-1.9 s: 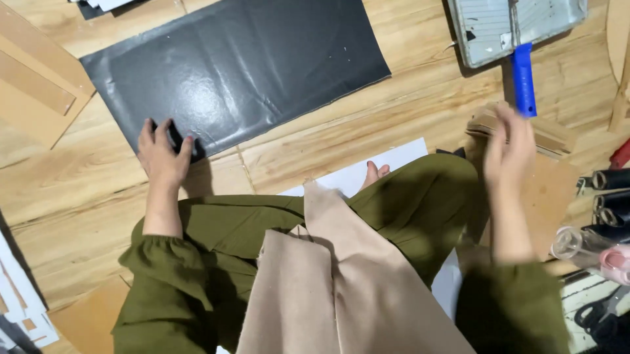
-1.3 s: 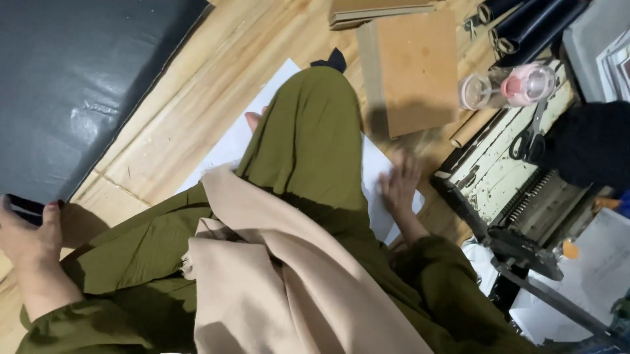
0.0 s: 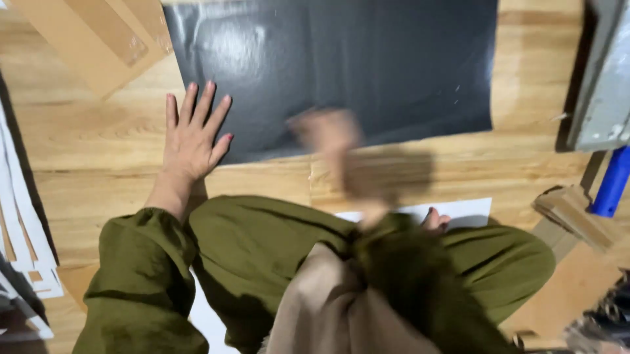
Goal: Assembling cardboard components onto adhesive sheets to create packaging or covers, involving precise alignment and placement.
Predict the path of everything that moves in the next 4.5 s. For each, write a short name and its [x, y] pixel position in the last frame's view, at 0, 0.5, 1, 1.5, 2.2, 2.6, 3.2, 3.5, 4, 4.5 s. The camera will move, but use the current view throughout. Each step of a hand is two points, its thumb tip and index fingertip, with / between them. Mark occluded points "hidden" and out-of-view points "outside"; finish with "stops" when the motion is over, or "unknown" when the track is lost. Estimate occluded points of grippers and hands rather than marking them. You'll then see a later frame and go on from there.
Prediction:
black cover sheet with cardboard backing: [335, 67] [335, 67] [335, 67] [335, 67] [335, 67] [335, 67] [335, 67] [335, 67] [361, 126] [372, 125]
small black cloth: [310, 123] [263, 147] [253, 144] [240, 125] [412, 19] [192, 69] [228, 83] [207, 45] [289, 71] [252, 183]
left hand: [233, 135]/[231, 98] [224, 128]/[228, 93] [226, 131]/[226, 94] [222, 133]/[217, 94] [218, 138]/[204, 97] [222, 143]/[209, 102] [225, 139]/[213, 100] [221, 138]/[204, 99] [251, 147]/[253, 111] [247, 142]/[252, 106]
right hand: [320, 126]/[320, 129] [264, 155]/[259, 150] [258, 150]/[253, 148] [249, 128]/[245, 129] [410, 32]/[401, 25] [219, 74]/[204, 53] [237, 78]/[226, 74] [204, 47]/[192, 36] [283, 74]/[272, 62] [255, 189]/[250, 182]

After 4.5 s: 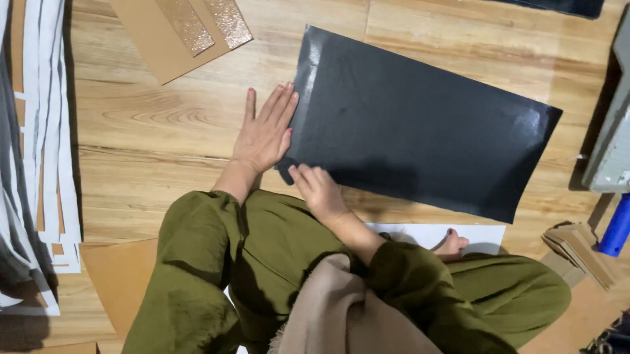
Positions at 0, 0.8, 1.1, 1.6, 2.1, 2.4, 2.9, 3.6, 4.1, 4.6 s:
black cover sheet with cardboard backing: [413, 126] [401, 102] [401, 102] [401, 102] [401, 102] [401, 102] [378, 120] [388, 103] [386, 110] [420, 190]
small black cloth: [289, 171] [316, 150] [493, 151] [427, 108] [295, 70] [537, 71] [536, 158] [541, 163] stops
left hand: [290, 130]/[300, 96] [278, 131]/[284, 98] [273, 128]/[280, 93] [283, 127]/[281, 94] [285, 127]/[280, 95] [280, 124]/[277, 90] [269, 130]/[251, 98] [257, 144]/[234, 131] [253, 135]/[243, 133] [185, 137]/[189, 146]
right hand: [297, 175]/[292, 168] [334, 159]/[329, 156] [504, 159]/[502, 147] [441, 119]/[437, 122] [322, 61]/[320, 59] [540, 78]/[542, 69] [543, 171]/[562, 161] [513, 179]/[508, 176] [519, 181]/[512, 176] outside

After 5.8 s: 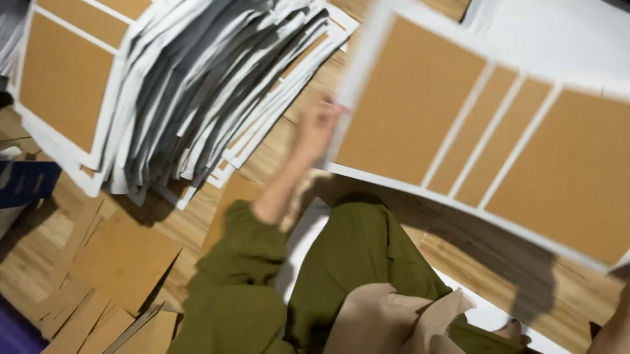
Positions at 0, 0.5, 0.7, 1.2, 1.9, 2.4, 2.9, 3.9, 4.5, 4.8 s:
black cover sheet with cardboard backing: [497, 143] [138, 20] outside hidden hidden hidden hidden hidden hidden hidden
white rectangular sheet: [561, 39] [561, 39] [561, 39] [561, 39] [561, 39] [561, 39] outside [531, 189] [494, 199] [522, 218]
left hand: [338, 110]/[340, 114] [26, 98]/[29, 90] [66, 99]/[60, 99] [183, 153]/[143, 153] [322, 130]/[317, 116] [542, 58]/[565, 25] [576, 35]/[581, 32] [447, 213]/[451, 212] [286, 192]/[283, 179] [187, 225]/[182, 220]

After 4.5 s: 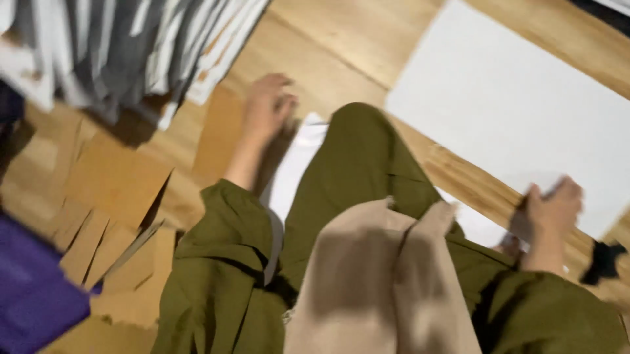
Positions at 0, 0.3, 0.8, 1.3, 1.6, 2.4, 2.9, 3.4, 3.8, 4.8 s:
white rectangular sheet: [522, 113] [548, 135] stops
brown cardboard panel: [219, 133] [219, 133] [227, 129] [204, 119] [314, 40] [528, 68] [496, 83] [493, 88] stops
left hand: [291, 103]/[288, 87] [182, 145]/[176, 139] [190, 144]/[187, 143] [175, 146]/[173, 141] [284, 90]/[284, 81] [447, 77]/[444, 69] [441, 76]/[441, 75] [435, 80]/[434, 81] stops
right hand: [534, 187]/[563, 182] [513, 137]/[518, 125] [262, 147]/[265, 146] [264, 147]/[268, 137] [308, 73]/[315, 73] [562, 117]/[559, 119] [524, 123]/[520, 124] [519, 123]/[520, 123] [516, 127]/[518, 127] [519, 129]/[521, 129]

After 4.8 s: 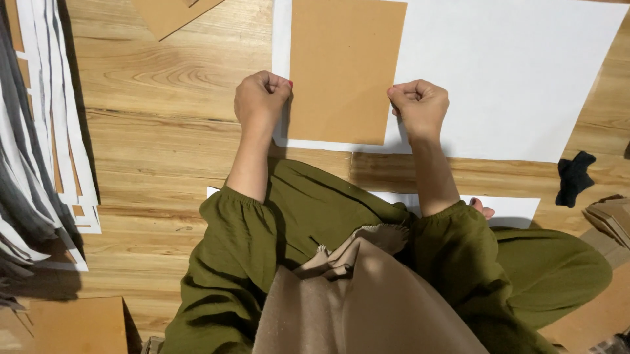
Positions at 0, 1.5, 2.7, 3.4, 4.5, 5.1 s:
left hand: [285, 90]/[285, 91] [287, 91]/[285, 94] [287, 86]/[285, 88] [288, 80]/[285, 87] [285, 87]/[282, 89] [283, 75]/[305, 35]
right hand: [393, 94]/[395, 93] [393, 93]/[397, 93] [395, 89]/[398, 88] [396, 87]/[399, 90] [393, 92]/[395, 90] [387, 70]/[377, 33]

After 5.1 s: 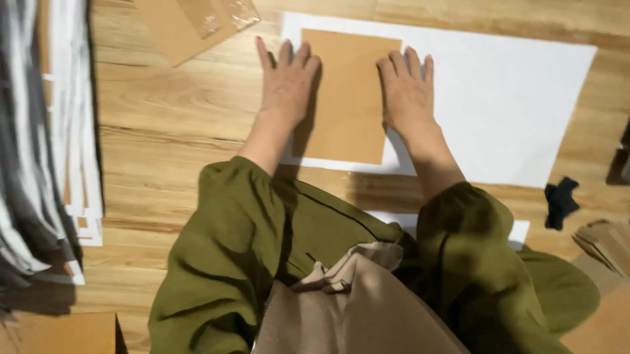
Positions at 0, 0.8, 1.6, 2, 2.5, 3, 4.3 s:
narrow cardboard strip: [200, 17] outside [372, 64] [451, 103] [424, 108] [419, 108] [418, 106]
left hand: [291, 98]/[313, 62] [216, 2]/[181, 10] [338, 116]/[339, 111] [409, 150]/[415, 142] [406, 141]/[405, 103] [402, 148]/[404, 103] [407, 151]/[401, 107]
right hand: [391, 96]/[382, 62] [392, 111]/[383, 62] [395, 109]/[388, 103] [446, 128]/[440, 131] [428, 130]/[429, 132] [425, 130]/[426, 134] [421, 130]/[427, 136]

